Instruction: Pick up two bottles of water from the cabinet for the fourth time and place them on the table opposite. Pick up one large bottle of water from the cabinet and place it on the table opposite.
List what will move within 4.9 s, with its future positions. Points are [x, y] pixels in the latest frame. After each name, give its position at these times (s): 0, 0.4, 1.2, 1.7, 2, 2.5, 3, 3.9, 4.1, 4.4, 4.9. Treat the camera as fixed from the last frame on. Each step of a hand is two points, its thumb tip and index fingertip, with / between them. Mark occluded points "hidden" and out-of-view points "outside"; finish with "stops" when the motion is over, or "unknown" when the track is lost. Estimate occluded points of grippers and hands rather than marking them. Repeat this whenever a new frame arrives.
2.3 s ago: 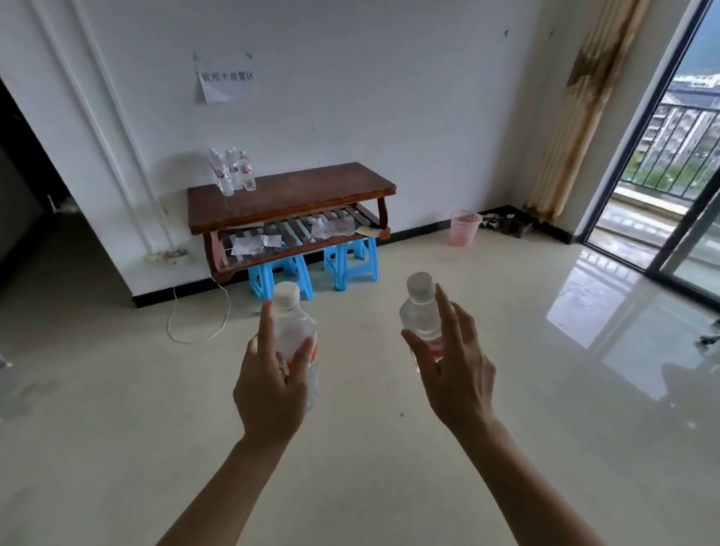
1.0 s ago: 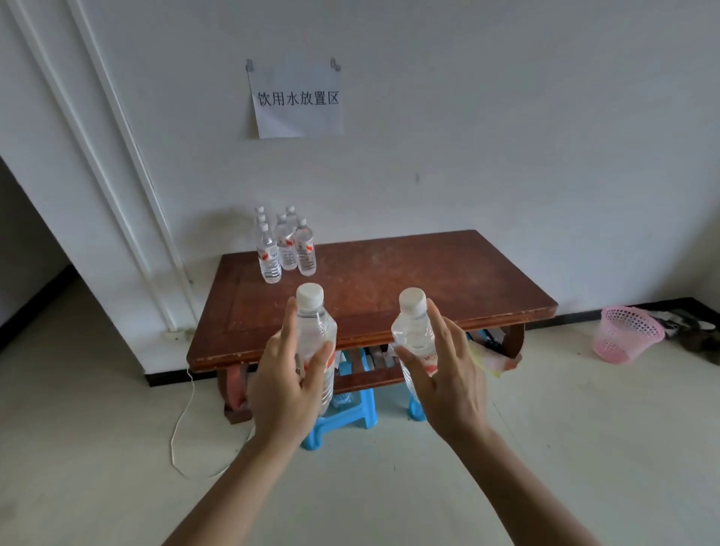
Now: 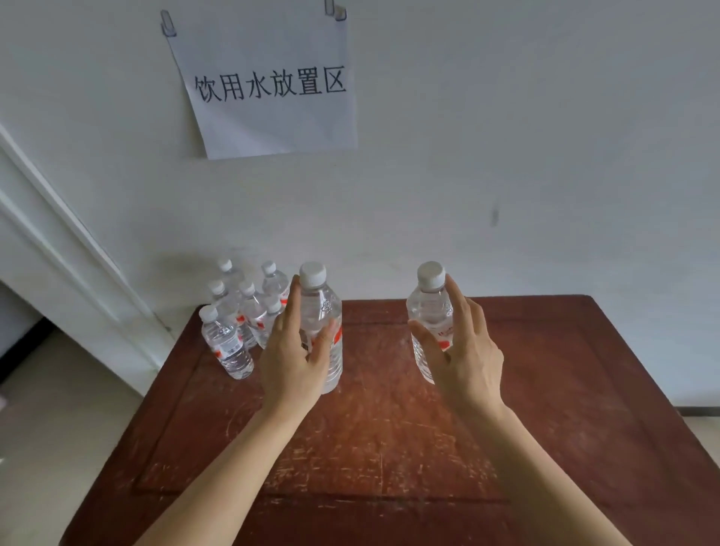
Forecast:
small white-capped water bottle: [319, 326] [312, 278] [322, 286] [322, 275] [322, 275] hidden hidden hidden hidden hidden hidden
small white-capped water bottle: [432, 321] [371, 276] [353, 282] [354, 280] [354, 280] hidden hidden hidden hidden hidden hidden
left hand: [335, 316]/[294, 273] [327, 274]/[301, 251] [333, 289]/[312, 275] [288, 168]/[271, 144] [213, 221]/[182, 191] unknown
right hand: [417, 320]/[446, 276] [367, 281]/[394, 254] [345, 295]/[367, 273] [367, 165]/[383, 131] [295, 191]/[307, 150] outside unknown

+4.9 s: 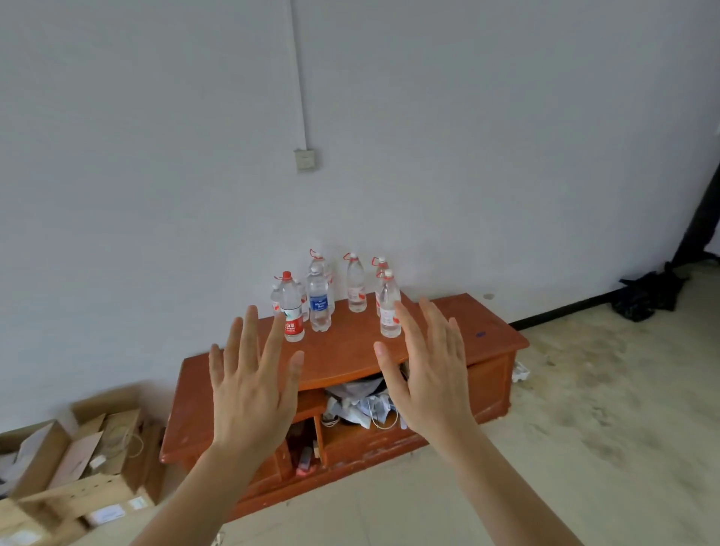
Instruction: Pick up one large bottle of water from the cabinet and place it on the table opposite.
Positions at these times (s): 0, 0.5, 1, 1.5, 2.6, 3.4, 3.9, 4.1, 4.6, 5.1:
large red-capped water bottle with red and white label: [291, 308] [291, 308] [291, 308] [291, 308] [259, 331] [147, 356] outside hidden hidden hidden
left hand: [294, 354]/[278, 316] [272, 267]/[259, 250] [291, 245]/[281, 236] [295, 263]/[288, 258] [236, 307]/[228, 313] [168, 342]/[113, 362] unknown
right hand: [382, 340]/[398, 298] [317, 256]/[327, 234] [325, 236]/[334, 224] [308, 280]/[311, 271] [267, 331]/[265, 317] [168, 342]/[145, 323] outside unknown

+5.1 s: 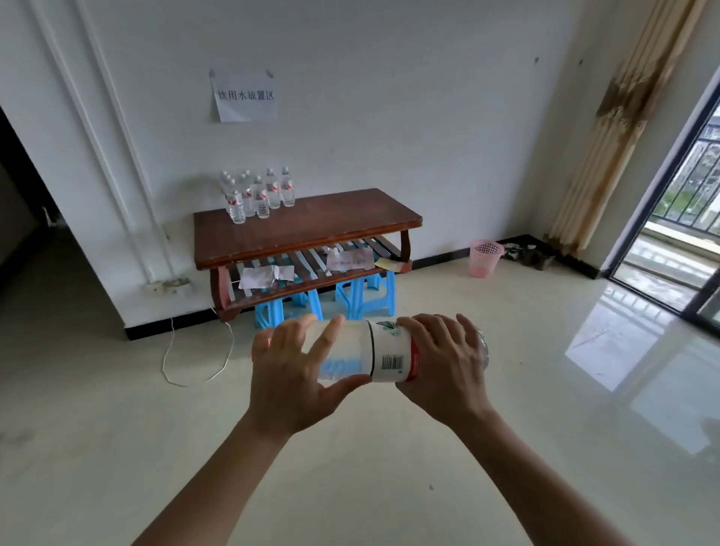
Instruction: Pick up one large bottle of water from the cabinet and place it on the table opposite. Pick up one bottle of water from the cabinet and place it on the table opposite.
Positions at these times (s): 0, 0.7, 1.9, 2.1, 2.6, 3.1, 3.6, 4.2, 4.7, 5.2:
large red-capped water bottle with red and white label: [371, 350] [351, 198] [305, 160] [299, 160] [282, 167] [296, 162] [294, 153] hidden hidden hidden
left hand: [362, 369]/[330, 315] [345, 214]/[327, 195] [304, 172]/[290, 161] [294, 165]/[280, 157] [272, 165]/[265, 159] [291, 165]/[294, 155] [247, 141]/[240, 133] [135, 181]/[107, 174] [25, 248]/outside outside
right hand: [395, 374]/[404, 325] [359, 226]/[364, 199] [310, 180]/[315, 171] [301, 180]/[304, 176] [284, 196]/[288, 188] [292, 189]/[299, 185] [278, 131]/[278, 122] [156, 170]/[135, 154] [13, 234]/outside outside

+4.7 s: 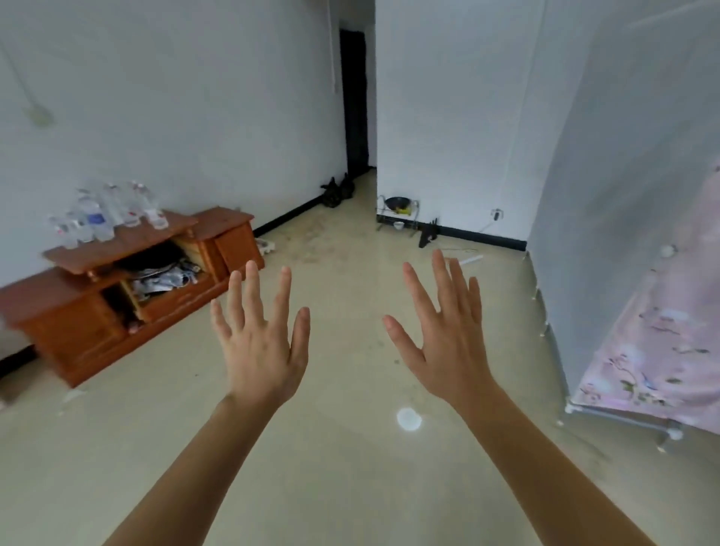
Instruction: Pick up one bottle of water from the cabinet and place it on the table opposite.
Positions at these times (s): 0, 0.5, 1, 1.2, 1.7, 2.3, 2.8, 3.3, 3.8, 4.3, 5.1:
large white-capped water bottle with red handle: [151, 207] [151, 207] [151, 207] [151, 207] [151, 207] [151, 207] [151, 207] [151, 207] [135, 214] [137, 223] [45, 172]
left hand: [300, 308]/[279, 271] [256, 237]/[233, 212] [163, 223]/[138, 209] [150, 199]/[128, 187] [152, 172]/[137, 163] [120, 168]/[108, 160] [127, 177]/[116, 157] [150, 184]/[148, 177] [131, 202]/[120, 197] [135, 215]/[126, 207] [49, 177]/[35, 158]
right hand: [390, 316]/[408, 266] [319, 226]/[323, 194] [212, 214]/[210, 186] [196, 195]/[195, 171] [184, 173]/[187, 155] [146, 168]/[151, 149] [138, 164]/[149, 151] [153, 197]/[162, 185] [138, 216]/[141, 213] [142, 221]/[139, 215] [55, 171]/[40, 156]

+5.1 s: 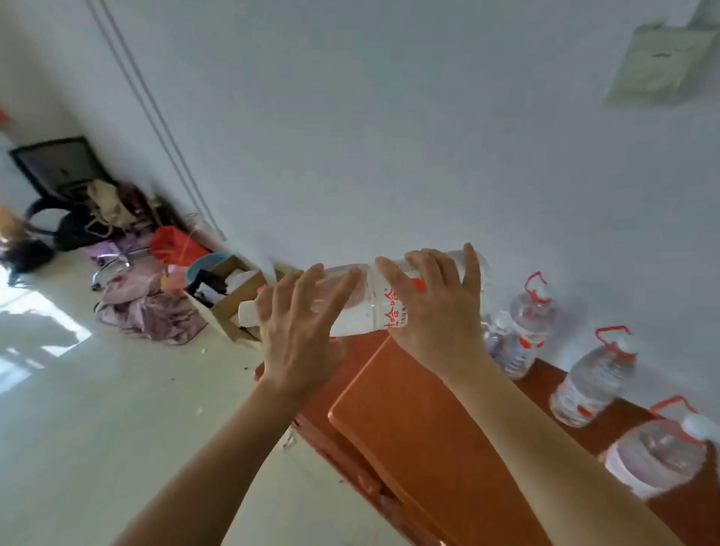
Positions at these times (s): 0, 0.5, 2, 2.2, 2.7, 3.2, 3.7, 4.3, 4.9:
large white-capped water bottle with red handle: [369, 298] outside hidden hidden hidden hidden hidden hidden hidden
left hand: [340, 329]/[348, 269] outside unknown
right hand: [389, 314]/[387, 259] outside unknown

